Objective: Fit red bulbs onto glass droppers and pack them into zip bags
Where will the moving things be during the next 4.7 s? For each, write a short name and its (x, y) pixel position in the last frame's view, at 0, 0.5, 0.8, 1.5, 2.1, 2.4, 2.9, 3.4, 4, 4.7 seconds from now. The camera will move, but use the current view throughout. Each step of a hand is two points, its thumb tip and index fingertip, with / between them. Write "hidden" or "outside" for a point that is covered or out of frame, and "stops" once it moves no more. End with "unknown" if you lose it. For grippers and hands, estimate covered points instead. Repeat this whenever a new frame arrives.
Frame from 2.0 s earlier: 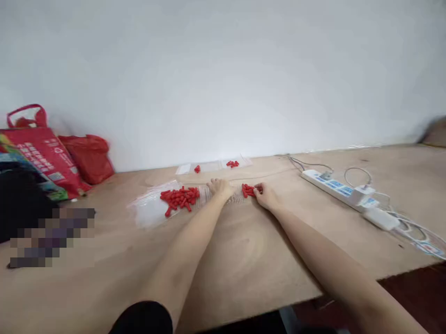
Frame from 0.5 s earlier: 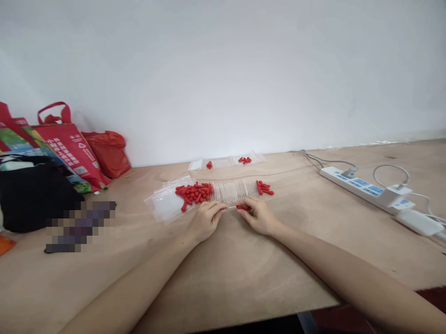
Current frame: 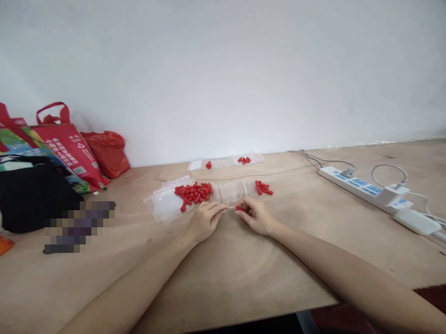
red rubber bulb: (241, 209) (241, 211) (241, 212) (243, 215) (242, 210) (248, 207) (246, 211) (247, 192) (263, 180) (263, 179)
glass dropper tube: (230, 208) (230, 210) (231, 211) (233, 213) (233, 211) (234, 211) (231, 212) (235, 203) (271, 189) (272, 189)
left hand: (224, 210)/(229, 208) (222, 212)/(233, 210) (222, 213)/(232, 212) (222, 215)/(235, 215) (228, 215)/(236, 212) (226, 213)/(227, 215) (224, 213)/(226, 216) (229, 211)/(232, 211) (230, 216)/(232, 218) (230, 215)/(232, 218)
right hand: (238, 212)/(238, 212) (238, 213)/(233, 214) (238, 214)/(233, 215) (238, 218)/(234, 217) (237, 214)/(234, 215) (242, 212)/(241, 208) (239, 215)/(238, 215) (236, 199)/(236, 196) (268, 178)/(269, 186) (274, 188)/(274, 185)

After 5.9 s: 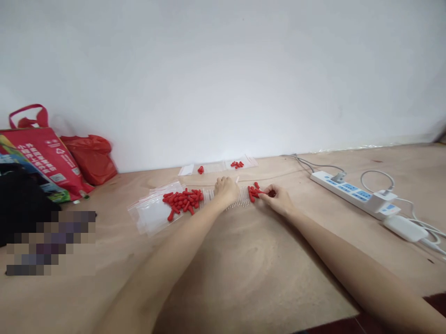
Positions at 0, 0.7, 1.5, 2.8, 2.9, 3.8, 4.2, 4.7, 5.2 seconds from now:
red rubber bulb: (256, 195) (232, 215) (231, 220) (236, 209) (235, 209) (261, 186) (259, 186) hidden hidden
glass dropper tube: (236, 183) (219, 216) (222, 220) (223, 216) (223, 217) (267, 196) (266, 196) hidden hidden
left hand: (235, 185)/(232, 186) (214, 218)/(217, 219) (214, 223)/(221, 222) (219, 220)/(219, 225) (220, 221)/(220, 226) unknown
right hand: (259, 195)/(264, 196) (232, 219)/(230, 217) (230, 223)/(225, 223) (231, 216)/(232, 204) (228, 219)/(230, 213) (265, 187)/(263, 187) (264, 188)/(263, 188) (255, 193)/(254, 189) (254, 190)/(253, 188)

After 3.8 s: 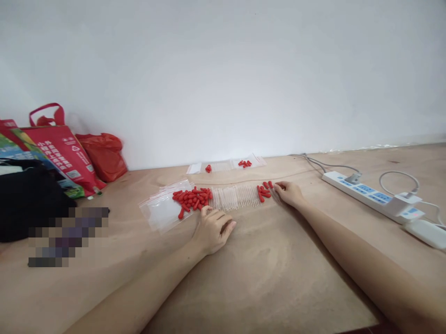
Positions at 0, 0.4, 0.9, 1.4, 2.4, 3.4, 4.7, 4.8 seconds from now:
red rubber bulb: hidden hidden hidden (262, 191) (248, 210) (244, 217) (240, 220) (243, 212)
glass dropper tube: hidden hidden hidden hidden (228, 211) (232, 217) (231, 221) (229, 215)
right hand: (274, 186)/(273, 186) (274, 187)/(273, 187) (265, 192)/(263, 188) (265, 189)/(264, 187) (245, 212)/(245, 211) (241, 221)/(236, 219) (237, 223)/(234, 222) (236, 216)/(236, 214)

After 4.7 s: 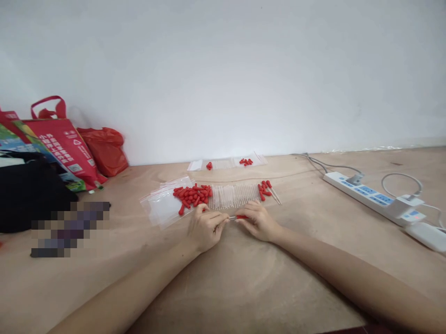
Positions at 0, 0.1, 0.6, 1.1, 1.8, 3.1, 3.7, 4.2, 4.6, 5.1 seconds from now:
red rubber bulb: (240, 217) (243, 209) (265, 173) (268, 181) hidden hidden hidden hidden hidden hidden
glass dropper tube: (231, 218) (230, 212) (263, 194) (273, 193) hidden hidden hidden hidden hidden hidden
red rubber bulb: hidden hidden hidden hidden (264, 190) (254, 186) (241, 204) (240, 208) (240, 210) (241, 215)
glass dropper tube: hidden hidden hidden hidden hidden (237, 184) (228, 207) (229, 208) (230, 212) (231, 214)
left hand: (227, 219)/(230, 221) (228, 215)/(230, 218) (227, 214)/(229, 204) (228, 219)/(232, 211) (224, 215)/(225, 216) (235, 188)/(232, 190) (221, 208)/(225, 206) (224, 211)/(227, 209) (224, 213)/(230, 212) (224, 214)/(231, 215)
right hand: (237, 220)/(234, 220) (236, 213)/(236, 211) (260, 178)/(258, 178) (265, 184)/(269, 182) (265, 191)/(268, 193) (257, 187)/(259, 190) (243, 207)/(237, 207) (239, 211)/(234, 209) (239, 213)/(234, 214) (238, 219)/(234, 217)

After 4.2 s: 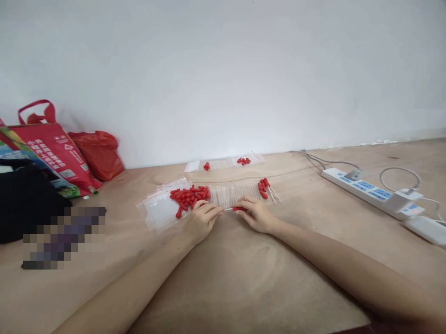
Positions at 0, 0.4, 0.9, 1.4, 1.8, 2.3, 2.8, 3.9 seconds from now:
red rubber bulb: (238, 209) (238, 211) (239, 216) (238, 218) (240, 204) (257, 172) (271, 177) (270, 182)
glass dropper tube: (227, 210) (228, 213) (229, 216) (229, 218) (228, 211) (248, 191) (273, 192) (278, 194)
left hand: (221, 212)/(225, 210) (222, 215)/(228, 213) (222, 216)/(229, 216) (225, 218)/(231, 220) (226, 214)/(230, 212) (224, 212)/(226, 208) (226, 215)/(228, 216) (225, 215)/(226, 216)
right hand: (237, 212)/(232, 210) (237, 214)/(233, 215) (236, 220)/(233, 218) (234, 222)/(232, 222) (233, 210)/(232, 199) (252, 179)/(251, 179) (268, 183)/(268, 181) (274, 183)/(271, 184)

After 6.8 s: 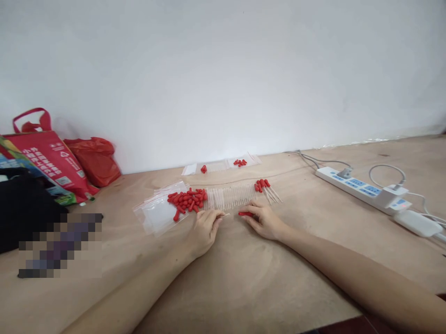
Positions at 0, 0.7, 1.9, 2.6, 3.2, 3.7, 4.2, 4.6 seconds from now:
red rubber bulb: (245, 213) (239, 220) (244, 220) (241, 214) (276, 175) (267, 179) hidden hidden
glass dropper tube: (224, 215) (230, 221) (231, 223) (229, 219) (276, 192) (274, 193) hidden hidden
left hand: (220, 219)/(225, 219) (224, 222)/(228, 223) (225, 223)/(225, 226) (226, 221)/(226, 226) (228, 229)/(230, 224) stops
right hand: (245, 217)/(238, 216) (237, 223)/(233, 224) (240, 222)/(240, 222) (237, 221)/(235, 219) (271, 174)/(271, 171) (263, 180)/(265, 178) (260, 188)/(257, 186) (259, 188)/(258, 185)

